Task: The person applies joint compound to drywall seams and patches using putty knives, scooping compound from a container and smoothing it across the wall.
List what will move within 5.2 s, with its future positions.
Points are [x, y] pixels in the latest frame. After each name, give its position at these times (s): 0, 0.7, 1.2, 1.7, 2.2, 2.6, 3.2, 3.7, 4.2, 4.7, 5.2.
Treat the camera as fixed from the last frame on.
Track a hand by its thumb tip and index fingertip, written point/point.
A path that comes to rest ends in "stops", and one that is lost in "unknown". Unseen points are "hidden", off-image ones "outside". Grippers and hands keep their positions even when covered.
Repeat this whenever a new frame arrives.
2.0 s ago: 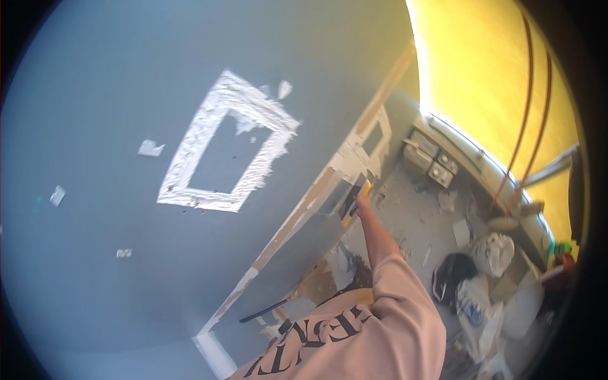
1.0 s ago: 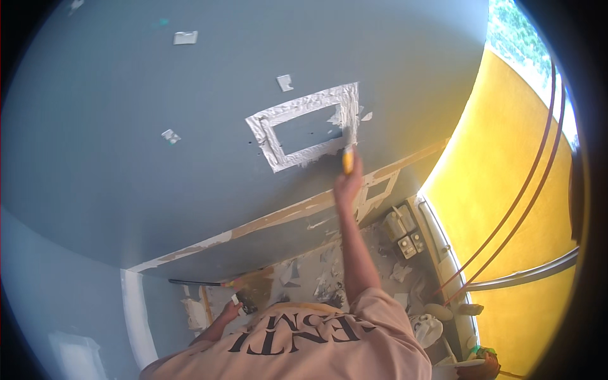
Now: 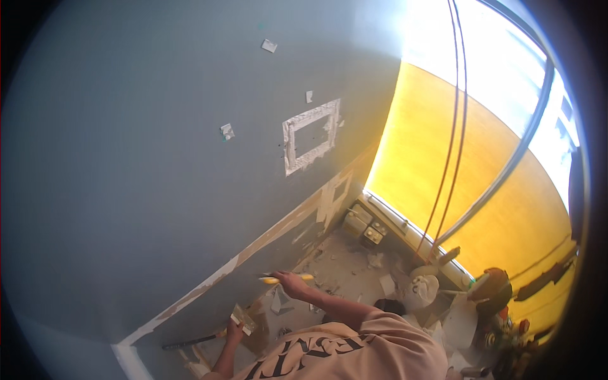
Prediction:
wide taping knife with yellow handle: [283, 276] [371, 303] [397, 343] [386, 349] [386, 341] [381, 333] outside [430, 371] outside stops
small flat metal scraper: [242, 319] hidden hidden hidden hidden hidden hidden outside outside outside outside
left hand: [243, 323]/[238, 317] [328, 312]/[338, 310] [387, 358]/[388, 351] [370, 357]/[375, 350] [364, 347]/[373, 347] [358, 330]/[370, 334] [414, 373]/[417, 377] [426, 369]/[427, 368] outside outside outside
right hand: [283, 281]/[273, 274] [388, 315]/[384, 303] [405, 357]/[406, 344] [388, 369]/[389, 356] [383, 363]/[385, 353] [368, 361]/[370, 352] outside outside outside outside outside

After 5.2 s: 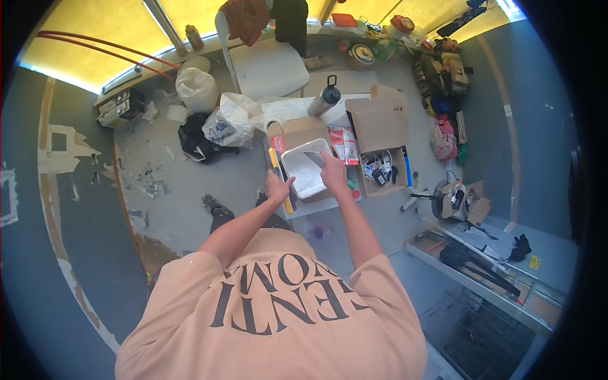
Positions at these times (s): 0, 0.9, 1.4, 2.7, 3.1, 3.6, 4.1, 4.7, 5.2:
wide taping knife with yellow handle: [282, 180] [277, 182] [278, 184] [154, 177] [91, 243] [66, 255] [48, 237] [45, 241] [45, 270]
small flat metal scraper: [315, 159] [297, 178] [298, 185] [156, 179] [96, 203] [56, 237] [48, 225] [42, 208] [63, 234]
left hand: [290, 177]/[274, 172] [284, 185]/[271, 174] [286, 185]/[274, 175] [140, 183]/[149, 170] [85, 252]/[88, 243] [65, 264]/[67, 263] [48, 245]/[49, 243] [45, 251]/[46, 245] [44, 277]/[44, 274]
right hand: [326, 165]/[321, 156] [308, 180]/[299, 174] [310, 187]/[299, 181] [191, 178]/[150, 183] [117, 198]/[92, 214] [64, 238]/[52, 232] [59, 229]/[46, 230] [39, 204]/[41, 204] [61, 231]/[60, 226]

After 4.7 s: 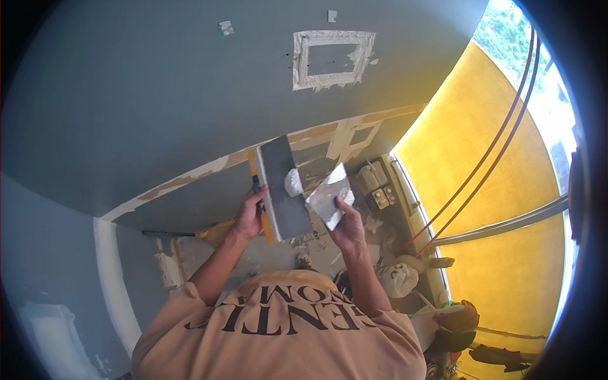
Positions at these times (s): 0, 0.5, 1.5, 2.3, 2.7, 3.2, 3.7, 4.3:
wide taping knife with yellow handle: [279, 189] [233, 187] [214, 176] [181, 217] [184, 214] [187, 217] [191, 204] [198, 208]
small flat metal scraper: [331, 197] [291, 227] [337, 114] [365, 52] [393, 43] [351, 36] [294, 48] [310, 40]
left hand: [264, 188]/[269, 183] [221, 186]/[222, 172] [200, 167]/[204, 167] [168, 208]/[172, 206] [172, 206]/[175, 205] [175, 209]/[180, 209] [180, 197]/[186, 195] [188, 203]/[193, 199]
right hand: [341, 198]/[334, 188] [297, 232]/[299, 218] [336, 123]/[342, 112] [370, 61]/[372, 52] [389, 53]/[392, 47] [346, 55]/[353, 42] [305, 67]/[307, 50] [307, 61]/[315, 40]

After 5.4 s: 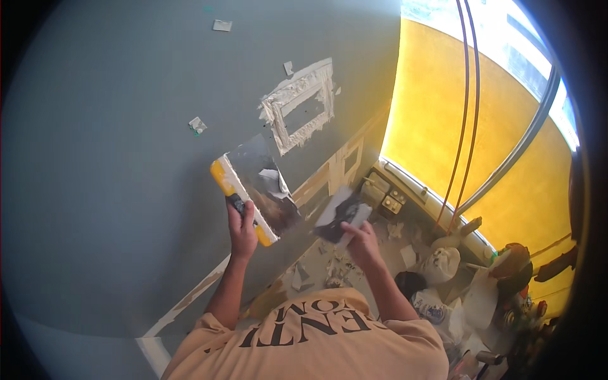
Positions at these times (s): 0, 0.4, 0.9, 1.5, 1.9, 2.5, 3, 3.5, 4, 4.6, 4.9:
wide taping knife with yellow handle: [256, 190] [294, 202] [232, 275] [235, 280] [248, 291] [255, 295] [383, 319] [442, 377] outside stops
small flat metal scraper: [343, 217] [320, 210] [334, 117] [335, 119] [273, 171] [413, 315] outside outside [447, 378] [447, 375] [451, 378]
left hand: [250, 204]/[246, 191] [279, 215]/[271, 207] [228, 276]/[217, 270] [230, 282]/[222, 277] [241, 290]/[230, 287] [258, 300]/[253, 293] [381, 320]/[382, 310] [444, 379]/[444, 372] outside/[446, 376] stops
right hand: [344, 225]/[343, 210] [322, 215]/[321, 202] [335, 134]/[337, 117] [333, 138]/[336, 119] [277, 190]/[277, 164] [409, 322]/[415, 315] outside outside outside/[448, 378] stops

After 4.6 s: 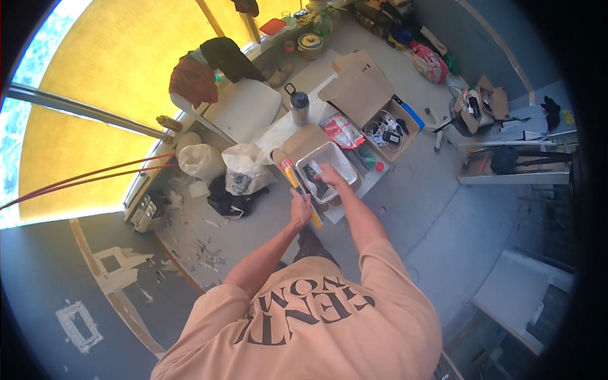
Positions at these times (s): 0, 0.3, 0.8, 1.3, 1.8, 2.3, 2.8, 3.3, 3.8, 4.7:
wide taping knife with yellow handle: [303, 192] [305, 190] [273, 191] [209, 209] [171, 306] [158, 358] [142, 347] [140, 350] [179, 358] [187, 365]
small flat metal scraper: [313, 173] [319, 168] [329, 156] [231, 253] [162, 264] [178, 327] [160, 332] [127, 316] [72, 302] [96, 338]
left hand: [309, 194]/[299, 189] [309, 191]/[299, 187] [268, 193]/[264, 184] [196, 220]/[207, 204] [165, 318]/[163, 305] [161, 363]/[158, 359] [152, 351]/[147, 350] [138, 355]/[142, 354] [176, 363]/[179, 362] [184, 369]/[185, 367]
right hand: [315, 178]/[314, 170] [317, 174]/[315, 168] [335, 161]/[332, 144] [257, 258]/[230, 266] [177, 254]/[157, 269] [179, 325]/[171, 319] [162, 332]/[156, 327] [127, 315]/[125, 314] [76, 299]/[70, 298] [104, 337]/[93, 338]

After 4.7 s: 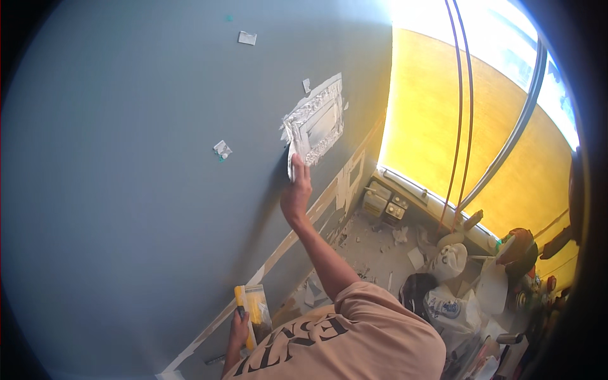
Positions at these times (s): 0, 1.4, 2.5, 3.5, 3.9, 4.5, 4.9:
wide taping knife with yellow handle: [253, 314] [247, 312] [261, 297] [264, 227] [289, 228] [262, 288] [263, 284]
small flat metal scraper: [294, 161] [347, 91] [318, 171] [334, 247] [323, 217] [296, 170] [306, 159]
left hand: [246, 313]/[244, 308] [243, 312]/[237, 304] [255, 297]/[249, 290] [262, 244]/[250, 230] [281, 248]/[271, 239] [258, 292]/[246, 287] [260, 289]/[247, 284]
right hand: [299, 180]/[297, 154] [354, 99]/[355, 87] [319, 185]/[312, 171] [341, 252]/[337, 239] [329, 225]/[325, 210] [308, 177]/[292, 164] [313, 168]/[298, 154]

